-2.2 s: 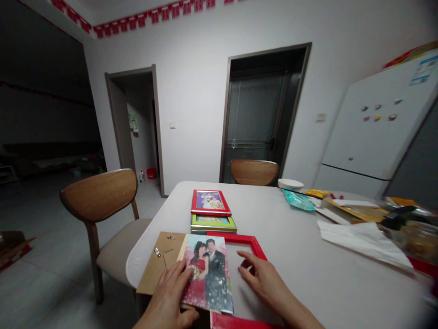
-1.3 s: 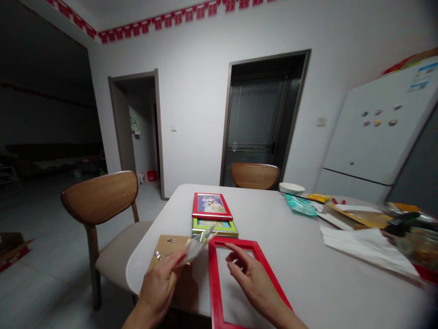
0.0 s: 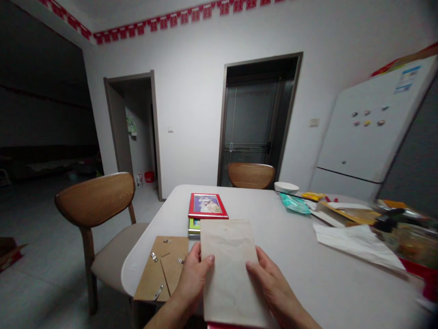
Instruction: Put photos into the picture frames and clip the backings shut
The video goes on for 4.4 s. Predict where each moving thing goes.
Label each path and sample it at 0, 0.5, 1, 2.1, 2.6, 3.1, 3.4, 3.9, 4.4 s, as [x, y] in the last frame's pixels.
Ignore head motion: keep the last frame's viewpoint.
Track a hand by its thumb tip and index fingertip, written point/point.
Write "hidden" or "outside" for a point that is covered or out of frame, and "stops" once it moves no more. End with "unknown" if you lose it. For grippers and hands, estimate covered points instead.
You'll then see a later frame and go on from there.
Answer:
red-dress wedding photo with white backing sheets: [230, 271] [253, 276] [275, 259] [216, 253] [220, 274] [238, 264] [226, 258] [245, 245] [251, 283]
left hand: [217, 254]/[216, 244] [221, 308]/[220, 271] [243, 306]/[237, 265] [205, 254]/[209, 246] [211, 264]/[215, 258] [215, 265]/[209, 253] [217, 259]/[220, 250] [261, 315]/[254, 262] outside/[228, 282]
right hand: [247, 261]/[239, 240] [267, 265]/[254, 244] [290, 250]/[284, 222] [209, 279]/[200, 258] [237, 264]/[226, 254] [253, 258]/[244, 245] [242, 253]/[236, 240] [254, 246]/[246, 241] [260, 275]/[247, 249]

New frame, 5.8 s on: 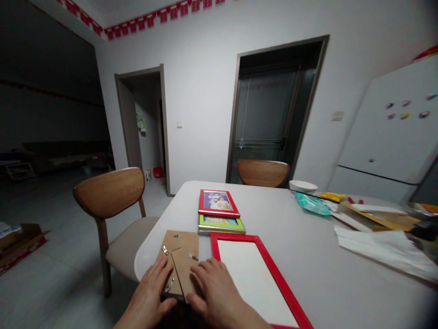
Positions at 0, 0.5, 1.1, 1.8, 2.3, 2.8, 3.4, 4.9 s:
red picture frame: [252, 278] [252, 278] [252, 278] [237, 278] [231, 271] [235, 272] stops
brown backing board with clips: [178, 261] [184, 251] [246, 277] [237, 275] [230, 268] [233, 269] [237, 270] [234, 270]
left hand: [166, 298]/[173, 264] [183, 288]/[180, 253] outside/[242, 286] outside/[231, 289] outside/[218, 282] outside/[220, 278] outside/[220, 305] outside/[220, 305]
right hand: [191, 294]/[191, 273] [203, 277]/[193, 261] [278, 311]/[264, 295] [250, 295]/[241, 281] [234, 298]/[228, 298] [246, 312]/[229, 316] [216, 258]/[215, 266] [249, 258]/[248, 266]

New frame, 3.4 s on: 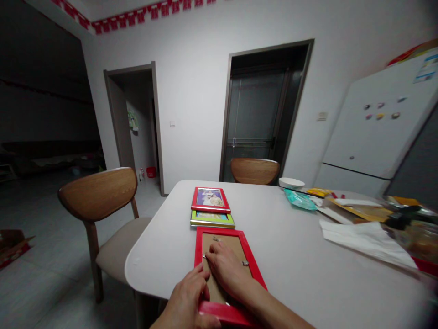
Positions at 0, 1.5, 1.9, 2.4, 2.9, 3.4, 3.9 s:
red-dress wedding photo with white backing sheets: hidden hidden hidden hidden hidden [246, 251] [291, 255]
red picture frame: [229, 271] [227, 272] [231, 274] [232, 274] [235, 263] [246, 252] [292, 256]
brown backing board with clips: [229, 269] [226, 269] [230, 270] [231, 270] [235, 261] hidden hidden
left hand: outside/[212, 305] outside/[213, 305] outside/[213, 304] outside/[215, 306] [235, 316]/[227, 299] [225, 252]/[211, 222] [278, 294]/[273, 261]
right hand: [209, 257]/[207, 265] [240, 256]/[240, 264] [246, 261]/[241, 264] [248, 263]/[246, 271] [260, 251]/[251, 245] [268, 246]/[271, 235] [304, 240]/[302, 232]

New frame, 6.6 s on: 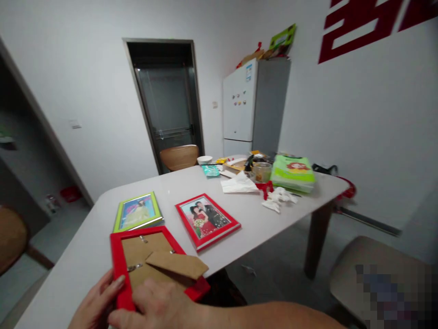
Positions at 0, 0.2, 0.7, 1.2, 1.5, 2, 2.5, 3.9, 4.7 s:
red picture frame: [154, 270] [152, 275] [145, 281] [151, 276] [150, 276] [148, 276] [150, 277] [143, 290] [163, 267]
brown backing board with clips: [156, 266] [151, 273] [144, 278] [150, 274] [150, 273] [148, 274] [150, 274] [116, 268] [61, 320]
purple wedding photo with cream insert sheet: [117, 208] [117, 208] [117, 208] [117, 208] [117, 208] [117, 208] [117, 208] [117, 208] [165, 264]
left hand: [122, 277]/[126, 262] [122, 289]/[120, 264] [120, 300]/[113, 270] [122, 300]/[116, 270] [123, 296]/[118, 271] [123, 298]/[120, 269] [125, 298]/[121, 268] [93, 274]/[105, 269] [64, 318]/[64, 295]
right hand: outside/[119, 318] outside/[117, 323] [149, 272]/[142, 266] [160, 251]/[160, 259] [125, 280]/[130, 285] [141, 246]/[145, 248] [148, 260]/[148, 256] [139, 254]/[134, 244] [176, 241]/[172, 225]

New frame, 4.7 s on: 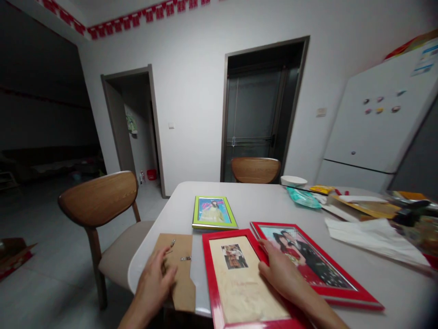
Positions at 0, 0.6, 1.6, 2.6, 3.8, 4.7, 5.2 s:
purple wedding photo with cream insert sheet: [244, 276] [239, 261] [202, 269] [201, 247] hidden [246, 274] [235, 264]
left hand: [173, 266]/[171, 248] [254, 304]/[254, 267] [184, 291]/[181, 264] [185, 268]/[196, 253] outside/[259, 299] [229, 321]/[224, 273] [242, 328]/[235, 279]
right hand: [266, 262]/[258, 240] [262, 248]/[264, 227] [263, 270]/[255, 264] [259, 269]/[251, 255] unknown

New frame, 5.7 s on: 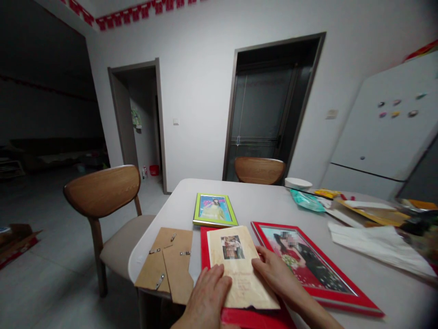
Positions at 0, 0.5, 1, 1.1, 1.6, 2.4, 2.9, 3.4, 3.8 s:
brown backing board with clips: [166, 260] [166, 260] [166, 260] [166, 260] [166, 260] [168, 257] [221, 267] stops
purple wedding photo with cream insert sheet: [239, 267] [240, 267] [237, 268] [237, 269] [231, 272] [236, 265] stops
left hand: outside/[233, 282] outside/[229, 275] outside/[232, 281] outside/[235, 284] [218, 318]/[220, 273] [166, 287]/[167, 256] [219, 306]/[217, 270] [216, 309]/[210, 264] [221, 306]/[215, 269]
right hand: [253, 259]/[244, 249] [254, 262]/[245, 248] [249, 259]/[245, 254] [249, 261]/[249, 262] [234, 260]/[232, 249] [183, 287]/[179, 264] [249, 301]/[236, 278] [234, 293]/[229, 265] [233, 261]/[235, 261]

